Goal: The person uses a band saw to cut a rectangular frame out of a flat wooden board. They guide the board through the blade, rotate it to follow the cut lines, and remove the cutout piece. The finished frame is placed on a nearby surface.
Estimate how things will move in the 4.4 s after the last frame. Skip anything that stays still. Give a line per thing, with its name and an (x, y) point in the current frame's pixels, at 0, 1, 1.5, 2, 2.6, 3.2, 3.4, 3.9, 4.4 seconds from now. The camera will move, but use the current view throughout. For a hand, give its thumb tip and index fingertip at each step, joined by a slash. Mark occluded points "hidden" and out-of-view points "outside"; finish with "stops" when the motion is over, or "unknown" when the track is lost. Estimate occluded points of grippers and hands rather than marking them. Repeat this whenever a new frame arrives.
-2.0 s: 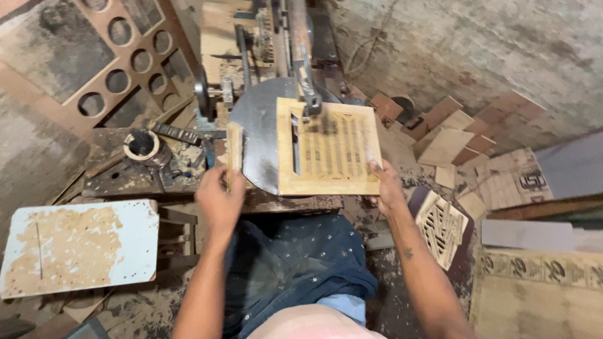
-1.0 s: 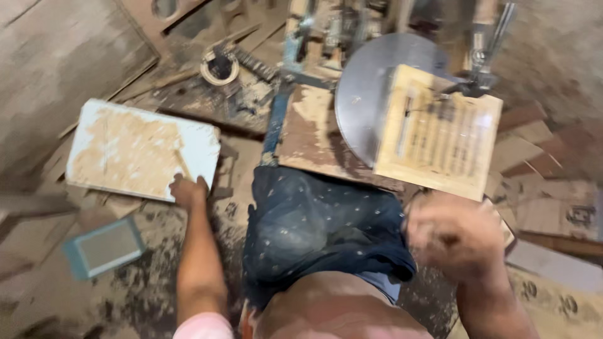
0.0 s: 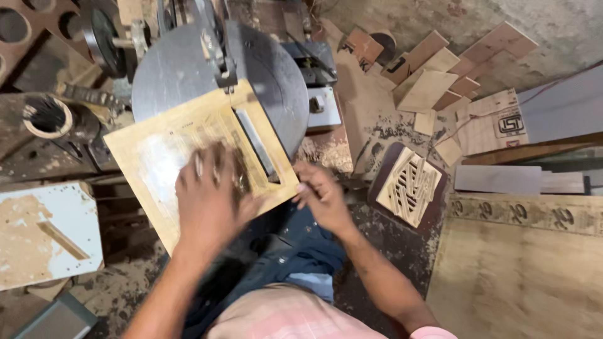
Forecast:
square wooden board with printed template: (201, 165) (177, 115) (175, 105) (178, 95) (187, 68) (196, 61) (195, 59) (196, 52) (198, 53)
left hand: (257, 199)/(224, 149) (239, 175)/(203, 119) (231, 169)/(200, 111) (231, 163)/(208, 117) (235, 146)/(210, 95) (236, 137)/(214, 84) (236, 135)/(215, 82) (233, 132)/(216, 78) (233, 129)/(217, 74)
right hand: (303, 184)/(304, 167) (319, 129)/(320, 96) (319, 103)/(327, 92) (251, 139)/(255, 102) (252, 126)/(257, 90) (255, 118)/(264, 92) (255, 115)/(262, 90) (251, 112)/(262, 92) (252, 110)/(265, 89)

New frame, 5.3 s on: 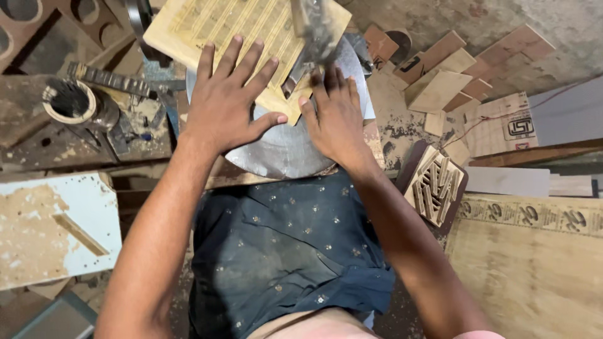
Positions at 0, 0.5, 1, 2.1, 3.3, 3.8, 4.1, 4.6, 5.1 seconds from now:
square wooden board with printed template: (250, 30) (251, 26) (254, 24) (257, 18) (237, 34) (216, 45) (213, 52) (216, 45) (214, 43)
left hand: (287, 117)/(274, 59) (285, 116)/(275, 57) (286, 115)/(276, 54) (284, 113)/(277, 54) (291, 113)/(266, 56) (295, 111)/(255, 67) (296, 111)/(254, 71) (294, 109)/(254, 68) (295, 107)/(253, 64)
right hand: (302, 101)/(313, 78) (302, 101)/(314, 69) (301, 97)/(313, 76) (302, 98)/(314, 73) (303, 94)/(307, 81) (301, 92)/(295, 70) (303, 91)/(292, 61) (303, 90)/(295, 64) (303, 89)/(302, 47)

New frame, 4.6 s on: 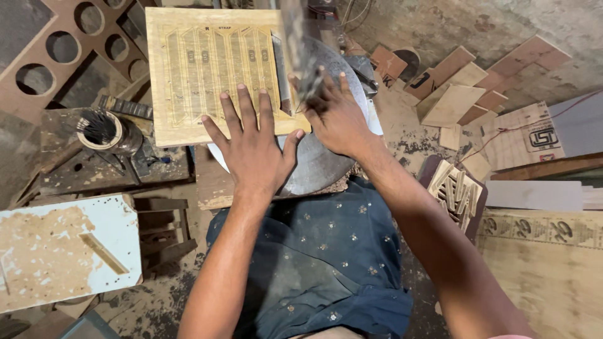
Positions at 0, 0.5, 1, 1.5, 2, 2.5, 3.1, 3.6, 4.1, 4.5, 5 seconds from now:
square wooden board with printed template: (226, 74) (225, 73) (224, 71) (225, 73) (224, 78) (225, 84) (221, 95) (217, 121) (250, 176) (246, 175) (245, 171)
left hand: (300, 129)/(261, 93) (300, 127)/(260, 90) (301, 125)/(261, 88) (299, 125)/(260, 86) (243, 38)/outside (228, 52)/(202, 1) (204, 72)/(174, 27) (192, 114)/(153, 73) (263, 236)/(206, 179) (235, 230)/(266, 193) (231, 229)/(267, 191)
right hand: (309, 111)/(301, 87) (309, 110)/(306, 72) (306, 106)/(303, 84) (314, 121)/(308, 107) (303, 146)/(307, 115) (300, 146)/(306, 115) (301, 142)/(308, 110) (297, 138)/(308, 109) (310, 126)/(300, 97) (310, 126)/(300, 102) (309, 124)/(299, 94)

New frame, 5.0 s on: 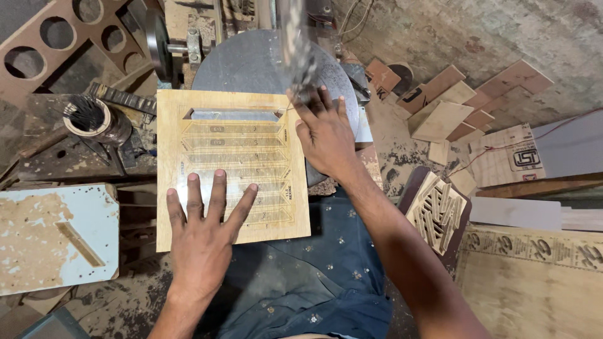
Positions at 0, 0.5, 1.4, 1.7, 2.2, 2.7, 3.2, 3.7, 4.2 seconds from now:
square wooden board with printed template: (233, 166) (228, 161) (231, 162) (221, 155) (198, 101) (217, 72) (238, 58) (251, 80) (244, 76)
left hand: (214, 223)/(253, 186) (211, 216)/(250, 181) (210, 219)/(250, 185) (189, 204)/(229, 172) (199, 156)/(146, 142) (184, 104)/(156, 79) (201, 66)/(169, 34) (211, 76)/(191, 40) (291, 192)/(269, 162)
right hand: (300, 124)/(292, 93) (300, 121)/(293, 93) (300, 123)/(294, 98) (298, 127)/(297, 102) (287, 138)/(299, 106) (280, 150)/(297, 114) (263, 155)/(296, 120) (295, 157)/(295, 161) (325, 109)/(324, 82)

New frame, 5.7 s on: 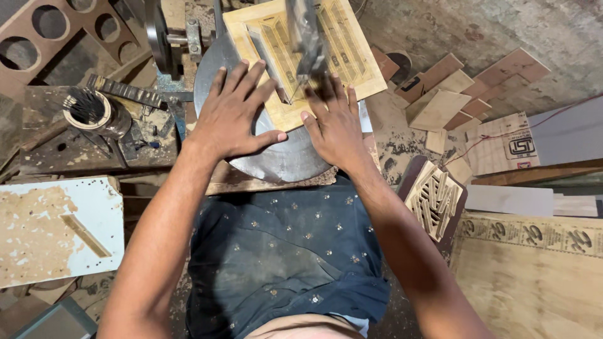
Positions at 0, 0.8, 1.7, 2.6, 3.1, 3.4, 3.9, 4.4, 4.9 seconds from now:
square wooden board with printed template: (303, 52) (298, 51) (283, 43) (271, 39) (248, 50) (235, 56) (227, 60) stops
left hand: (286, 137)/(269, 81) (285, 137)/(280, 92) (290, 130)/(276, 90) (294, 130)/(272, 89) (296, 130)/(274, 98) (280, 126)/(278, 102) (280, 127)/(278, 106) (281, 125)/(279, 104) (281, 122)/(279, 102)
right hand: (303, 114)/(307, 88) (302, 111)/(305, 93) (303, 104)/(305, 92) (298, 105)/(308, 84) (301, 102)/(298, 76) (297, 98)/(280, 86) (297, 98)/(290, 87) (300, 94)/(293, 68) (299, 93)/(291, 64)

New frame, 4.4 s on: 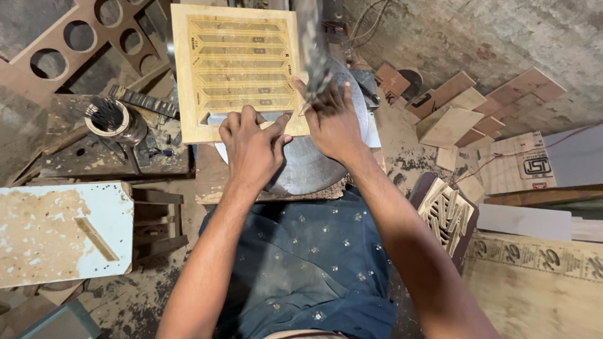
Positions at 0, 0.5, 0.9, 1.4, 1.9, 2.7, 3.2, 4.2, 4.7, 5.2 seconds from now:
square wooden board with printed template: (238, 74) (239, 71) (244, 67) (244, 67) (240, 72) (226, 81) (219, 107) (242, 168) (242, 165) (242, 162)
left hand: (290, 138)/(289, 118) (289, 135)/(288, 115) (288, 133)/(289, 114) (287, 132)/(289, 114) (191, 89)/(190, 95) (189, 112)/(188, 106) (201, 160)/(193, 159) (276, 212)/(277, 205) (276, 209)/(278, 203) (275, 206)/(276, 200)
right hand: (310, 108)/(304, 83) (308, 107)/(302, 80) (310, 107)/(303, 79) (307, 138)/(310, 114) (300, 148)/(310, 122) (301, 144)/(313, 116) (299, 138)/(311, 111) (310, 129)/(307, 103) stops

